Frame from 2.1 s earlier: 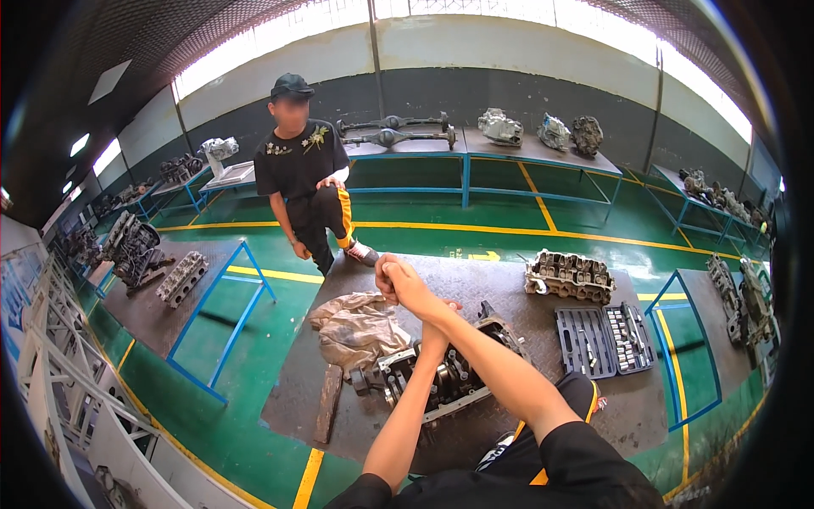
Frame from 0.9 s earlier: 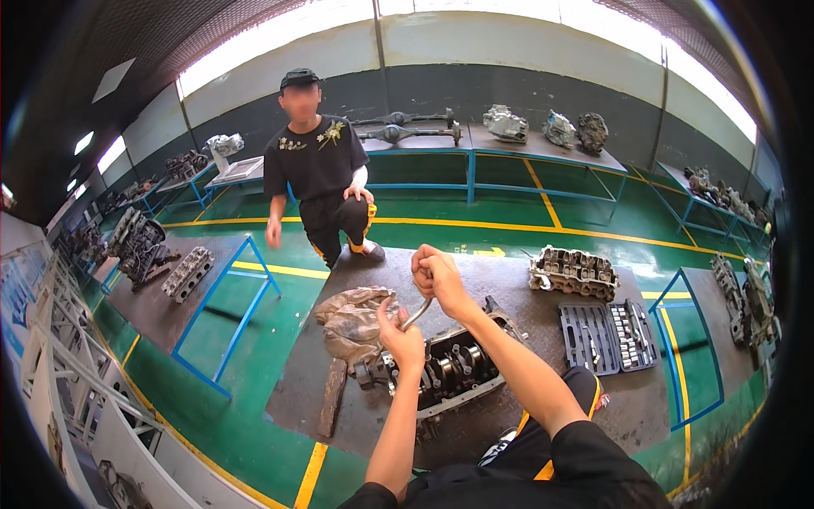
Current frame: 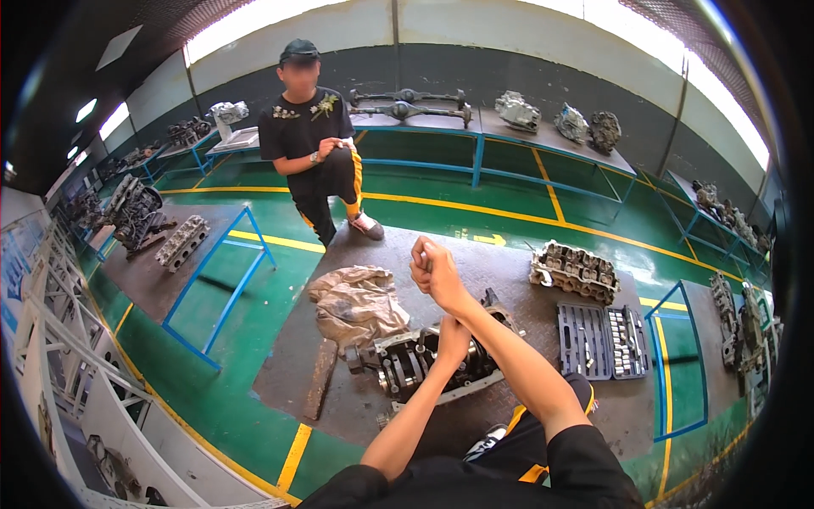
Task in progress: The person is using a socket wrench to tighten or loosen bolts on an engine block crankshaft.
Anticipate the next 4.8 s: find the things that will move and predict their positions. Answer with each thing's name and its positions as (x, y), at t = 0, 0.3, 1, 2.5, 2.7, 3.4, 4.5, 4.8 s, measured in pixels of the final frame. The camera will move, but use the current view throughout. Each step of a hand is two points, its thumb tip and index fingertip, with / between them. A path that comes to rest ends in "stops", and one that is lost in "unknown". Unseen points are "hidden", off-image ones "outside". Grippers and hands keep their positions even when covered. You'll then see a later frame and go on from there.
metal speed-handle socket wrench: (432, 308) (436, 309) (411, 310) (423, 284) (429, 279) (407, 287) (431, 345) (427, 348)
left hand: (469, 313)/(469, 318) (455, 331)/(458, 324) (398, 321)/(379, 296) (422, 274)/(422, 274) (426, 269)/(423, 268) (408, 269)/(415, 264) (427, 359)/(429, 373) (426, 351)/(421, 365)
right hand: (426, 244)/(423, 266) (428, 245)/(431, 270) (427, 250)/(427, 272) (439, 253)/(449, 283) (449, 249)/(455, 278) (428, 207)/(435, 243) (421, 273)/(432, 306) (432, 286)/(443, 317)

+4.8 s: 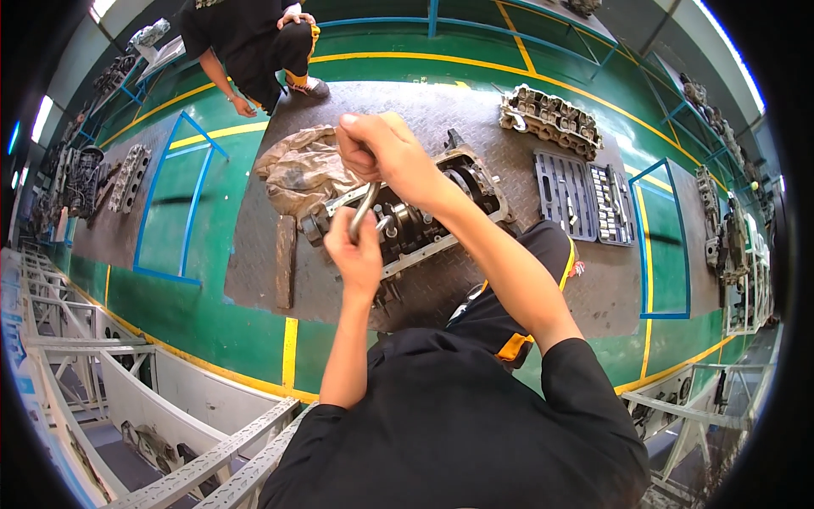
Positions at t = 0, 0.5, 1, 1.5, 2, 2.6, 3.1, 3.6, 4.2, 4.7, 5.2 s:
metal speed-handle socket wrench: (365, 207) (354, 212) (344, 216) (361, 203) (379, 190) (385, 194) (395, 193) (419, 202) (383, 190) (390, 203) (432, 197)
left hand: (371, 210)/(367, 229) (447, 147)/(441, 166) (337, 203)/(350, 221) (426, 140)/(419, 162) (379, 181)/(381, 183) (385, 196)/(387, 192) (406, 208)/(410, 201) (443, 230)/(447, 228) (387, 196)/(391, 186) (396, 212)/(397, 202) (451, 223)/(447, 213)
right hand: (347, 121)/(373, 162) (364, 93)/(374, 123) (342, 154)/(370, 184) (334, 128)/(360, 162) (409, 101)/(422, 144) (414, 109)/(432, 156) (419, 94)/(431, 139) (430, 91)/(437, 146) (415, 113)/(426, 155) (421, 117)/(409, 154) (446, 107)/(427, 139)

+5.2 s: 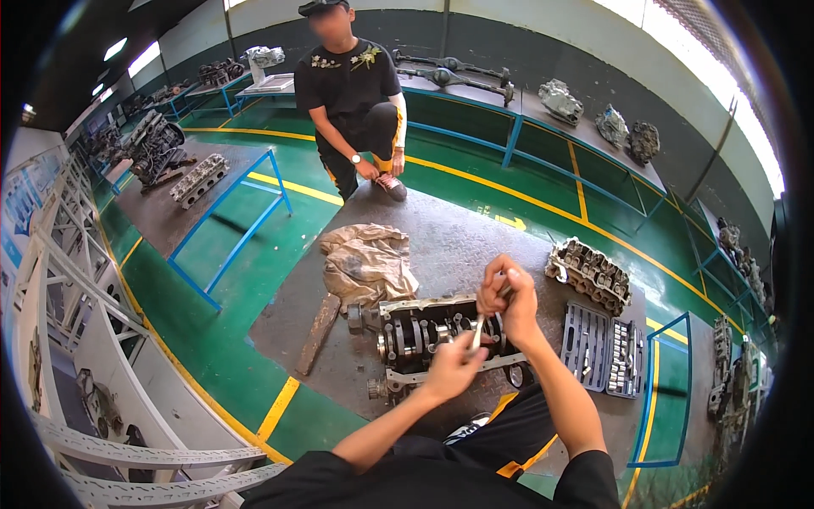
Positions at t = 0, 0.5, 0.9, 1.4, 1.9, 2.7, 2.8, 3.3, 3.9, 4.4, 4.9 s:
metal speed-handle socket wrench: (478, 331) (470, 312) hidden hidden hidden (501, 275) (506, 277) (512, 274) (521, 267) (514, 266) (515, 272)
left hand: (484, 354)/(484, 345) (494, 323)/(498, 320) (463, 281)/(461, 278) (488, 303)/(493, 303) (488, 295)/(491, 297) (496, 280)/(492, 298) (501, 282)/(498, 299) (506, 285)/(501, 305) (511, 223)/(511, 236) (497, 270)/(504, 265) (499, 274)/(502, 267)
right hand: (513, 267)/(491, 287) (462, 235)/(454, 267) (436, 294)/(432, 320) (427, 262)/(424, 290) (425, 261)/(424, 289) (541, 206)/(536, 236) (543, 209)/(537, 237) (545, 204)/(537, 230) (537, 218)/(528, 241) (554, 228)/(549, 251) (559, 231)/(550, 256)

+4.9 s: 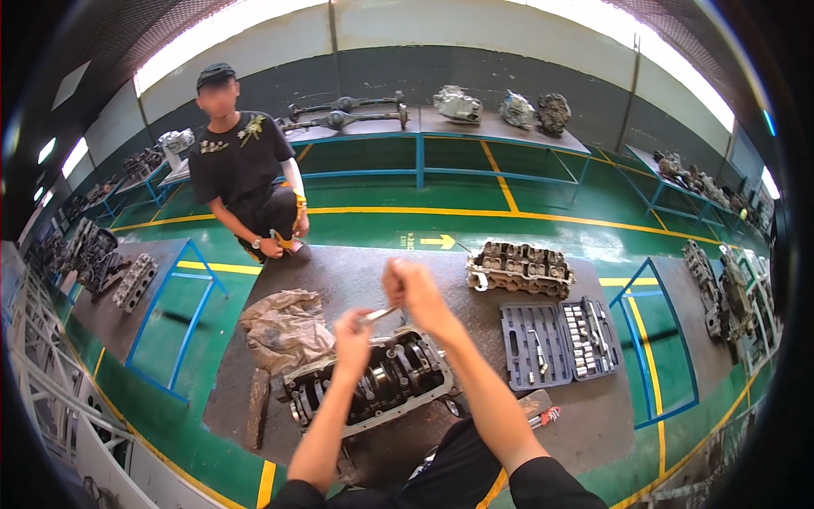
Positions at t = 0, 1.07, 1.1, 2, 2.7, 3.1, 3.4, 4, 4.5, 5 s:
metal speed-handle socket wrench: (378, 316) (392, 331) (380, 329) (404, 321) (377, 306) (409, 321) (392, 311) (360, 290) (362, 303) (364, 316)
left hand: (373, 318)/(376, 310) (402, 324)/(402, 323) (392, 321)/(390, 321) (417, 341)/(420, 334) (369, 310)/(373, 302) (424, 344)/(431, 340) (390, 291)/(396, 285) (362, 273)/(364, 274) (438, 316)/(441, 316) (462, 310)/(457, 308)
right hand: (400, 261)/(401, 290) (377, 252)/(372, 278) (371, 251)/(365, 276) (399, 254)/(406, 282) (397, 256)/(403, 286) (409, 251)/(413, 281) (349, 268)/(359, 292) (365, 256)/(377, 284) (399, 226)/(399, 253) (411, 230)/(413, 258)

